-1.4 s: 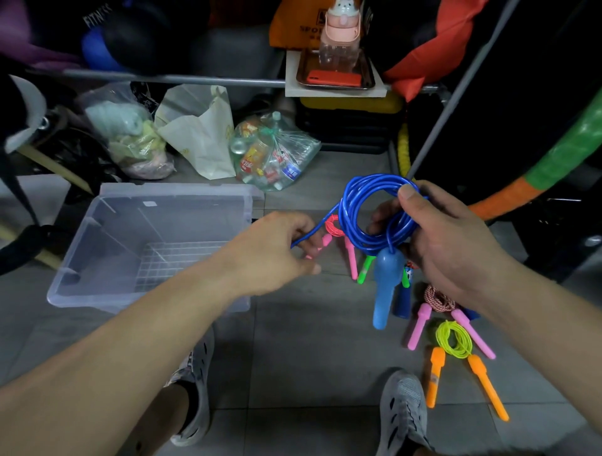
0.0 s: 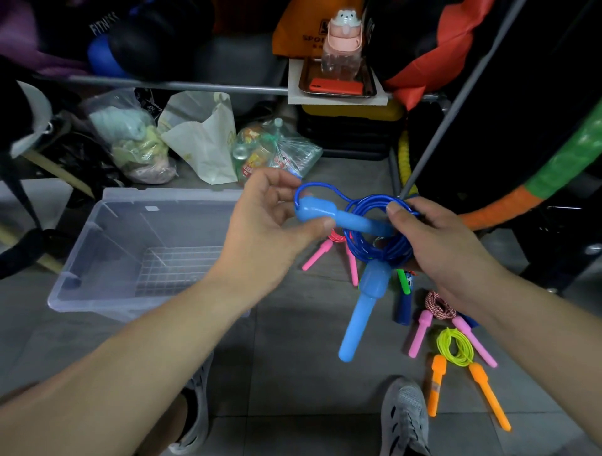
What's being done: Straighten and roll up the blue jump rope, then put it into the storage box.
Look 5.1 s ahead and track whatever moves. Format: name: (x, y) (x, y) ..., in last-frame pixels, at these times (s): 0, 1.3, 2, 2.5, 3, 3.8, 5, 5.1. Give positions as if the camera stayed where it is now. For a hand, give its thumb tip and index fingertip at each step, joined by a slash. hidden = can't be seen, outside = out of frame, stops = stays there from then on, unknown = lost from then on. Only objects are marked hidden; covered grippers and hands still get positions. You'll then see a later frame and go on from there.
blue jump rope with light blue handles: (378, 232) (386, 218) (392, 223) (372, 225) (364, 225) (366, 230) (365, 235) (370, 236)
left hand: (328, 224)/(299, 188) (357, 260)/(353, 247) (333, 223)/(340, 225) (306, 206)/(311, 211) (294, 203)/(279, 204) (322, 213)/(288, 190) (337, 201)/(365, 215) (355, 228)/(367, 229)
right hand: (386, 202)/(380, 219) (414, 185)/(403, 196) (411, 193)/(398, 202) (389, 201)/(383, 217) (371, 218)/(371, 220) (366, 222)/(384, 228) (376, 207)/(365, 213) (377, 206)/(367, 212)

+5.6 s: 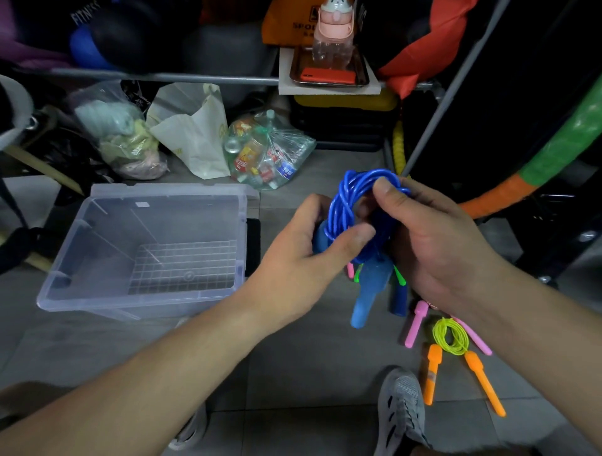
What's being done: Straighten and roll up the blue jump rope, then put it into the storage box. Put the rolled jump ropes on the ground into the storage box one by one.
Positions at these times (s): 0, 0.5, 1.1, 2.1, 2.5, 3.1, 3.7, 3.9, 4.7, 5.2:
blue jump rope with light blue handles: (365, 218) (372, 242) (375, 244) (373, 238) (304, 181) (160, 192) (156, 258) (158, 261) stops
neon pink jump rope with pink handles: (350, 270) (350, 270) (350, 270) (350, 270) (350, 270) (350, 270) (350, 270) (350, 270) (350, 270) (331, 212)
left hand: (370, 226)/(356, 223) (373, 268)/(364, 258) (365, 227)/(363, 234) (367, 257)/(360, 265) (291, 202)/(304, 204) (145, 201)/(149, 201) (153, 265)/(148, 268) (148, 266)/(146, 267) (262, 193)/(262, 195) (326, 224)/(325, 231)
right hand: (376, 187)/(362, 197) (366, 242)/(355, 194) (362, 205)/(366, 214) (362, 199)/(364, 200) (311, 196)/(297, 210) (151, 216)/(162, 188) (157, 270)/(155, 260) (158, 273)/(154, 256) (312, 235)/(304, 235) (334, 232)/(335, 226)

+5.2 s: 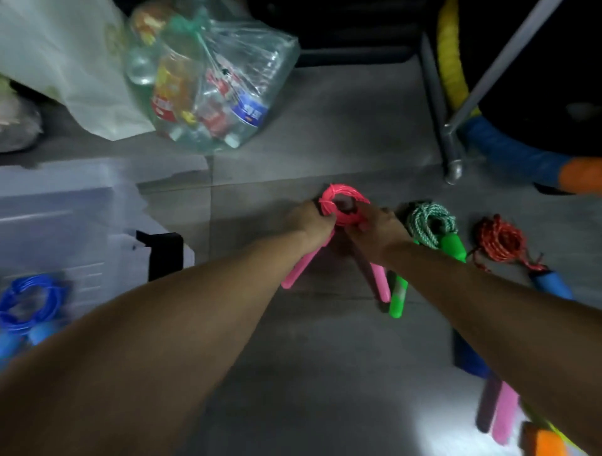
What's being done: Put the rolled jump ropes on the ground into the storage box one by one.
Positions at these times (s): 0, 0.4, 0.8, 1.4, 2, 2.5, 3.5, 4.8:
neon pink jump rope with pink handles: (343, 210) (341, 202) (275, 160) outside (17, 310) (25, 319) stops
green-white jump rope with green handles: (431, 228) (431, 228) (431, 228) (431, 228) (431, 228) (431, 228) (425, 226) outside
left hand: (330, 210)/(330, 226) (341, 203)/(338, 203) (267, 165)/(274, 176) outside outside outside (430, 232)/(409, 236) outside
right hand: (346, 226)/(347, 209) (353, 212)/(342, 217) (296, 177)/(319, 159) outside (18, 345)/(41, 324) outside (435, 259)/(435, 228) outside

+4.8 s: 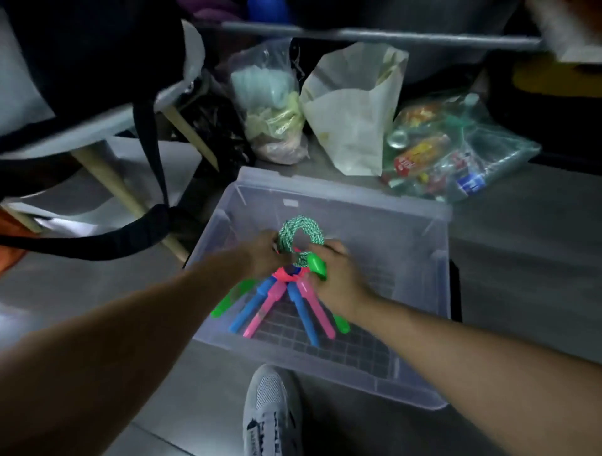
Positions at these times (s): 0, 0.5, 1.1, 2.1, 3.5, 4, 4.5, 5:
green-white jump rope with green handles: (301, 241) (292, 269) (317, 285) stops
red jump rope with dark blue handles: outside outside outside outside (324, 203) (331, 257) (324, 266) (328, 265)
left hand: (298, 258)/(288, 256) (277, 268)/(265, 258) (581, 253)/(578, 255) outside (324, 193)/(320, 204) (330, 256)/(320, 255) (307, 268)/(307, 254) (470, 256)/(451, 247)
right hand: (311, 276)/(308, 248) (301, 296)/(299, 274) outside outside (345, 234)/(334, 191) (332, 283)/(328, 261) (347, 312)/(334, 268) (598, 403)/(562, 378)

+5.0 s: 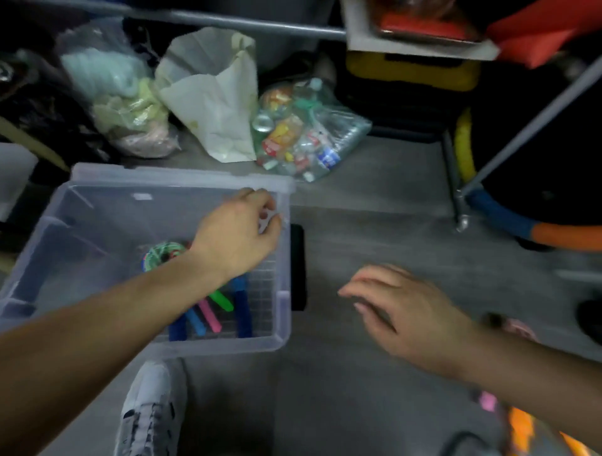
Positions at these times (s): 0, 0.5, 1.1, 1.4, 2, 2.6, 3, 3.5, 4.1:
red-white striped jump rope with pink handles: (515, 333) (515, 333) (507, 330) (498, 271) (213, 201) (183, 260) (178, 264) stops
yellow jump rope with orange handles: (531, 418) (531, 418) (531, 418) (531, 418) (531, 418) (531, 418) (531, 418) (531, 418) (522, 391)
left hand: (281, 216)/(272, 212) (510, 331)/(489, 340) (521, 322)/(506, 321) (504, 268)/(501, 265) (208, 220)/(211, 200) (182, 271)/(166, 257) (180, 228)/(177, 219) (452, 288)/(445, 287) (537, 392)/(516, 380)
right hand: (358, 304)/(343, 295) (571, 380)/(560, 367) (522, 337)/(516, 320) (519, 295)/(526, 261) (221, 227)/(208, 186) (187, 287)/(175, 256) (235, 274)/(227, 265) (513, 383)/(504, 369) (542, 410)/(552, 394)

